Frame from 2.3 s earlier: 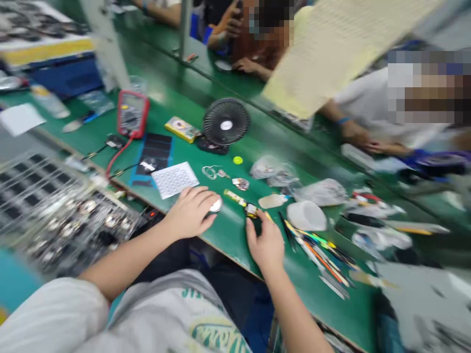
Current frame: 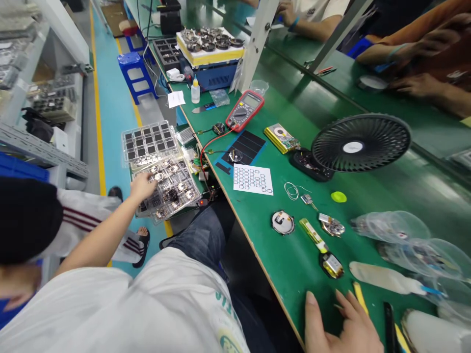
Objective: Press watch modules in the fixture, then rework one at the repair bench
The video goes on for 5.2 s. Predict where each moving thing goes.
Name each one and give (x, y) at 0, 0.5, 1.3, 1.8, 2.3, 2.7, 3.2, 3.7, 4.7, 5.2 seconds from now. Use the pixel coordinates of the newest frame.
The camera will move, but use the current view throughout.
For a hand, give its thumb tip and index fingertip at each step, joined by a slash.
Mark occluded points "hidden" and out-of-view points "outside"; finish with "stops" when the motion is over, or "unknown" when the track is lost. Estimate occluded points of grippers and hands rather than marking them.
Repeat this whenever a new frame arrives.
round gold-rimmed watch module: (182, 186) (182, 186) (182, 182) (253, 254) (298, 326) (298, 328) (301, 338) (302, 345) (302, 310) (301, 310)
left hand: (158, 181)/(152, 176) (184, 184)/(183, 179) (186, 181)/(184, 179) (253, 265)/(252, 243) (285, 329)/(302, 308) (279, 340)/(302, 306) (281, 347)/(297, 310) (277, 345)/(290, 304) (290, 311)/(298, 284) (289, 308)/(298, 286)
right hand: (307, 294)/(329, 288) (308, 295)/(328, 289) (309, 297)/(327, 291) (313, 319)/(308, 295) outside/(296, 314) outside/(296, 317) outside/(295, 322) outside/(292, 324) outside outside

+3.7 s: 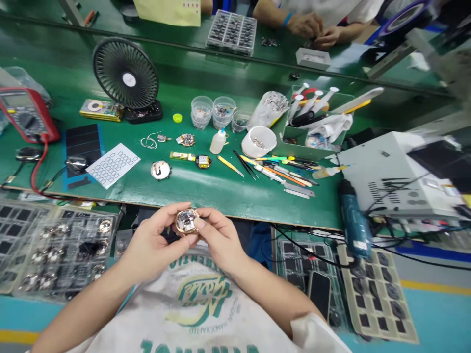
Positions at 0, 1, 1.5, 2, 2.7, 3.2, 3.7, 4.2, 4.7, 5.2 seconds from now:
round gold-rimmed watch module: (187, 222) (201, 198) (200, 198) (200, 195) (188, 193) (197, 193) (197, 193) (196, 190) stops
black marker pen: hidden (302, 166) (302, 161) (378, 112) (245, 199) (228, 209) (224, 211) (226, 209) (231, 201) (229, 209)
left hand: (191, 234)/(187, 206) (201, 205)/(197, 187) (201, 204)/(198, 188) (203, 204)/(199, 185) (187, 230)/(180, 241) (197, 202)/(195, 186) (197, 201)/(195, 188) (197, 196)/(194, 181) (107, 221)/(105, 218) (108, 223)/(100, 228)
right hand: (193, 219)/(187, 216) (309, 182)/(302, 181) (312, 160)/(306, 157) (398, 90)/(376, 93) (231, 199)/(221, 208) (200, 200)/(202, 204) (197, 200)/(199, 205) (202, 195)/(204, 196) (202, 191)/(209, 188) (203, 192)/(205, 189)

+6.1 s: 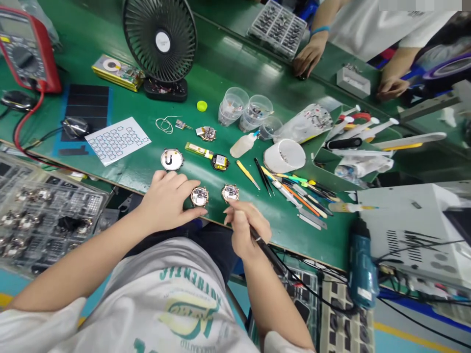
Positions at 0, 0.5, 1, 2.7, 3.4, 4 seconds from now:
round gold-rimmed watch module: (230, 193) (230, 193) (230, 193) (272, 306) (271, 324) (279, 317)
round gold-rimmed watch module: (199, 196) (199, 195) (198, 194) hidden hidden (289, 316)
black marker pen: (266, 251) (227, 233) (227, 230) (257, 319) (260, 322) (260, 350)
right hand: (234, 211)/(226, 200) (202, 207)/(200, 211) (200, 205)/(198, 211) (257, 290)/(267, 291) (267, 311)/(272, 316) (269, 333)/(277, 336)

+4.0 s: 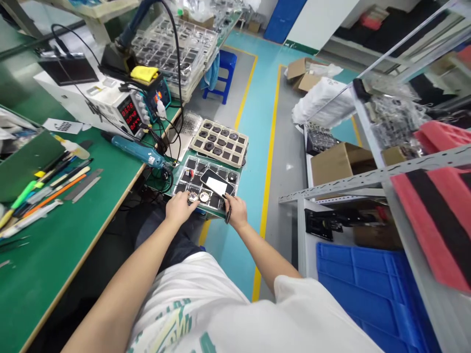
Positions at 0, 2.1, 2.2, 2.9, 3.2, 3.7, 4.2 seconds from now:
black marker pen: (228, 212) (32, 270) (36, 272) outside outside outside outside
left hand: (195, 202)/(188, 195) outside outside outside outside outside outside
right hand: (219, 202)/(222, 196) (0, 301)/(11, 281) (2, 301)/(10, 281) outside outside outside outside

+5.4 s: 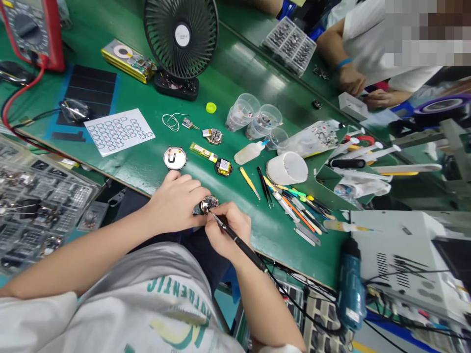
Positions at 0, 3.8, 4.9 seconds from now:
round metal watch module: hidden (50, 236) (35, 243)
black marker pen: (237, 240) (238, 225) (236, 224)
left hand: (211, 213)/(205, 198) (57, 239)/(51, 232) (49, 246)/(46, 242)
right hand: (211, 216)/(211, 216) (219, 204)/(225, 195) (220, 201)/(225, 193)

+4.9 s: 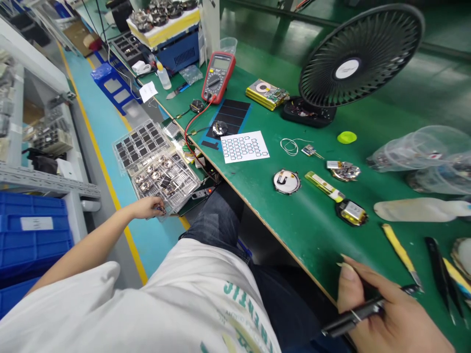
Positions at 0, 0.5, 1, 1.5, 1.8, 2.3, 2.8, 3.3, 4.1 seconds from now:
round metal watch module: (158, 207) (161, 196) (302, 247) (302, 246) (303, 247) (314, 250) (312, 251) (309, 255) outside
black marker pen: (364, 311) (357, 308) (345, 312) outside (356, 323) (354, 327) outside outside outside
left hand: (164, 213)/(162, 209) (171, 201)/(164, 200) (317, 252)/(300, 242) (307, 263)/(302, 235) (306, 268)/(307, 229) (302, 269)/(341, 228) (288, 319)/(332, 316) (306, 263)/(319, 227) (254, 303)/(255, 282)
right hand: (342, 263)/(344, 254) (339, 263)/(339, 260) (350, 276)/(348, 270) (348, 277)/(345, 274) (321, 262)/(323, 257) (320, 275)/(321, 268) (301, 347)/(293, 345) outside outside

